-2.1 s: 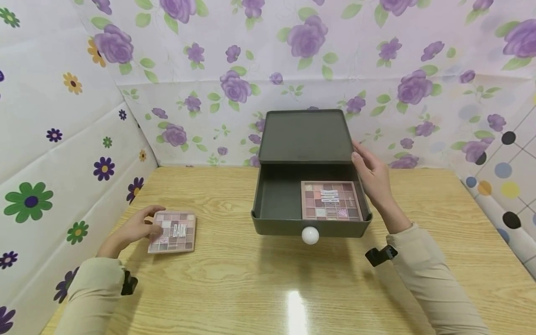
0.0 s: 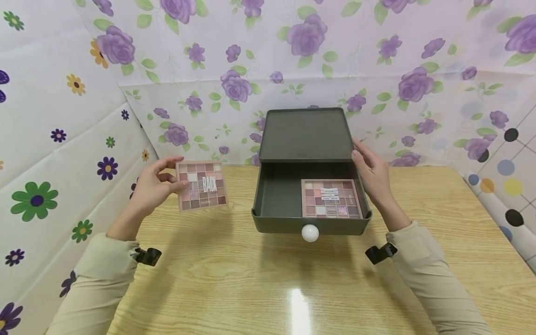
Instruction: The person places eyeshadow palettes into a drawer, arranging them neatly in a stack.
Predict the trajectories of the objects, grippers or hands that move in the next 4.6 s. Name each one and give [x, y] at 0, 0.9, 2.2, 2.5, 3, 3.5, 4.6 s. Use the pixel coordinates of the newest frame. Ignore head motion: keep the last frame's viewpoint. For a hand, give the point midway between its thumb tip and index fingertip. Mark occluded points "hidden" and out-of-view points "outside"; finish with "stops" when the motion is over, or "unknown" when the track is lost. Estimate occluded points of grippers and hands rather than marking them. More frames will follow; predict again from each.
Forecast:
pink eyeshadow palette: [202, 185] [214, 162] [277, 176] [292, 181] [313, 188] [329, 193] [333, 195]
left hand: [186, 170] [195, 147] [256, 159] [271, 162] [294, 168] [308, 173] [305, 177]

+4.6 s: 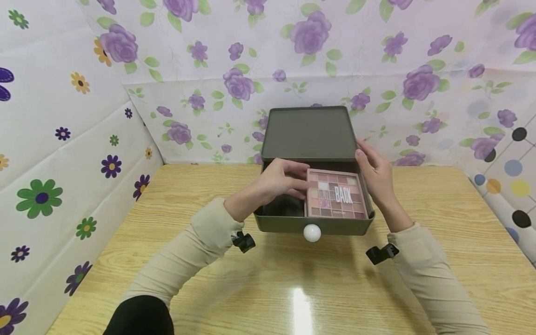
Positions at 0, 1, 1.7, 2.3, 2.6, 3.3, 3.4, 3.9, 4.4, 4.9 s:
dark green drawer with white knob: [313, 201] [313, 201] [313, 201] [313, 200] [312, 200] [312, 199] [313, 198] [312, 196] [312, 190] hidden
left hand: [307, 177] [294, 189] [305, 228] [313, 234] [313, 234] [313, 231] [313, 230] [312, 227] [312, 215] unknown

